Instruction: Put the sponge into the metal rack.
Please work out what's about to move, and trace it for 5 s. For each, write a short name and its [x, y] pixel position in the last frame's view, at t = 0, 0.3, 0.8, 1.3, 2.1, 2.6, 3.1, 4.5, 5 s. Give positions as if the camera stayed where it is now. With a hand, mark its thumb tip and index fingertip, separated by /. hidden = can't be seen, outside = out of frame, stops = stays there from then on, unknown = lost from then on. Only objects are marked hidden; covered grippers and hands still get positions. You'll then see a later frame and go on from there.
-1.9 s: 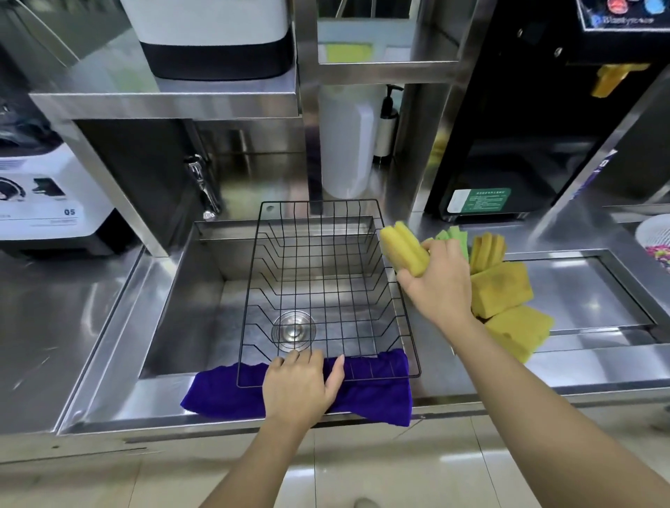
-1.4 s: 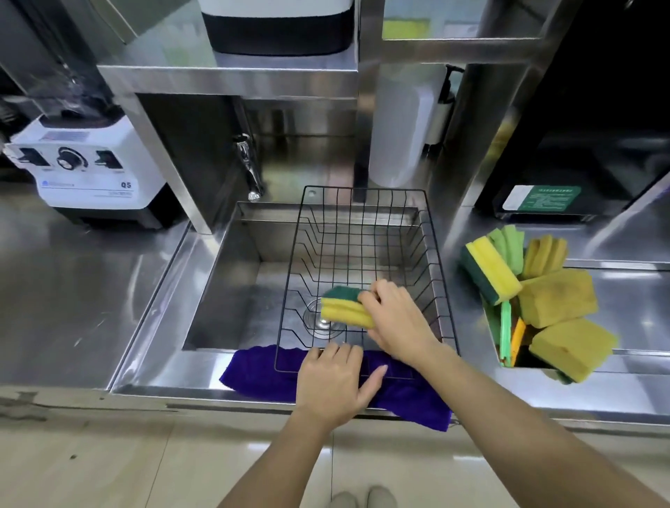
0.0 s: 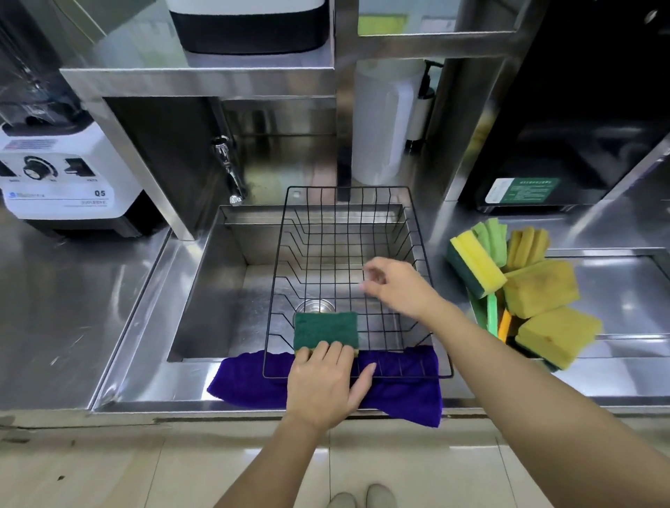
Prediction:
yellow and dark green sponge: [475, 263] [463, 251] [454, 270] [458, 267] [369, 244] [322, 281] [325, 292] stops
yellow and green sponge: [558, 336] [558, 336] [558, 336] [558, 336] [558, 336] [558, 336] [558, 336] [553, 335] [558, 306]
left hand: [367, 356]/[342, 361] [410, 361]/[379, 364] [413, 362]/[381, 362] [413, 362]/[382, 364] [366, 353]/[339, 362] [365, 351]/[342, 361] [364, 351]/[342, 361] [439, 368]/[405, 365] [441, 368]/[406, 368]
right hand: [358, 282]/[360, 266] [451, 252]/[460, 237] [449, 280]/[475, 249] [469, 297]/[471, 263] [381, 233]/[400, 221] [336, 262]/[351, 263] [339, 279]/[347, 274] [535, 349]/[565, 323] [539, 304]/[571, 295]

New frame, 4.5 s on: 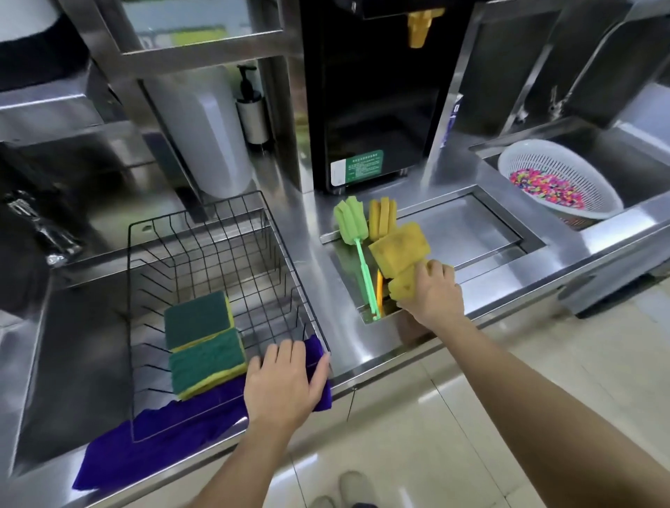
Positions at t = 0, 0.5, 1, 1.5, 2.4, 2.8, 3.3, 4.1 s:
yellow and green sponge: [407, 285] [392, 261] [251, 250] [199, 262] [196, 286] stops
yellow and green sponge: [399, 249] [399, 249] [399, 249] [399, 249] [399, 249] [399, 249] [399, 249] [424, 256]
left hand: [321, 352]/[294, 361] [321, 351]/[294, 364] [251, 365]/[226, 385] [246, 369]/[225, 385] [249, 369]/[229, 384] [246, 370]/[226, 388] [319, 361]/[287, 366] [326, 358]/[295, 361]
right hand: [403, 300]/[419, 270] [385, 263]/[407, 247] [253, 247]/[263, 230] [207, 258]/[222, 243] [204, 279]/[216, 263] [211, 296]/[217, 278] [359, 246]/[364, 242] [426, 249]/[442, 242]

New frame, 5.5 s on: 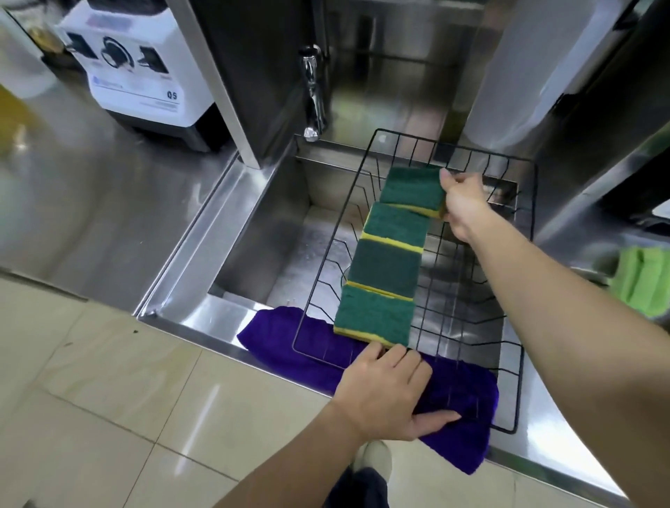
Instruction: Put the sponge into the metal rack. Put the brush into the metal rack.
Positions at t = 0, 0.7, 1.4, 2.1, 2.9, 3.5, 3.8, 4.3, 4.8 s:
green sponge brush: [641, 288] [641, 288] [641, 288] [661, 331] [569, 210] [445, 260] [447, 262] [458, 272] [458, 272]
left hand: [457, 402]/[411, 374] [458, 403]/[412, 375] [455, 399]/[410, 374] [459, 401]/[413, 370] [459, 402]/[413, 372] [458, 403]/[414, 373] [459, 403]/[413, 376] [493, 425]/[434, 393] [509, 431]/[461, 398]
right hand: [439, 170]/[444, 177] [413, 200]/[433, 202] [561, 227]/[559, 217] [620, 341]/outside [547, 223]/[601, 198] [425, 289]/[458, 248] [434, 279]/[457, 255] [606, 310]/[604, 318] [632, 384]/[667, 406]

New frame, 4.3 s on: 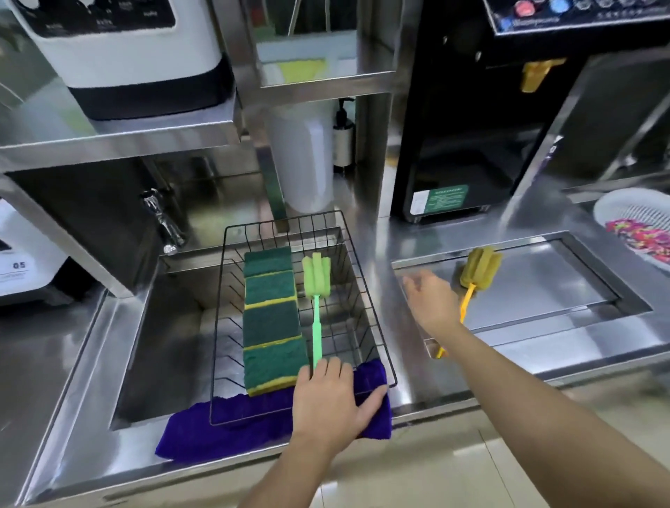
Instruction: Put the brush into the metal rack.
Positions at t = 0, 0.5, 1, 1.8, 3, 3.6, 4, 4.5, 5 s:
green sponge brush: [316, 297] [316, 297] [316, 297] [316, 297] [316, 297] [316, 297] [318, 296] [305, 292] [302, 294]
yellow sponge brush with orange handle: [472, 287] [472, 287] [473, 289] [337, 246] [336, 285] stops
left hand: [381, 386]/[342, 393] [397, 386]/[364, 386] [396, 385]/[366, 384] [380, 409]/[362, 374] [376, 408]/[364, 373] [373, 392]/[355, 379] [338, 378]/[315, 390] stops
right hand: [408, 276]/[414, 283] [455, 314]/[478, 317] [455, 321]/[463, 330] [336, 294]/[347, 296] [343, 332]/[341, 340] [337, 317]/[342, 321] [316, 316]/[324, 321] [316, 326]/[320, 321] [308, 314]/[318, 321]

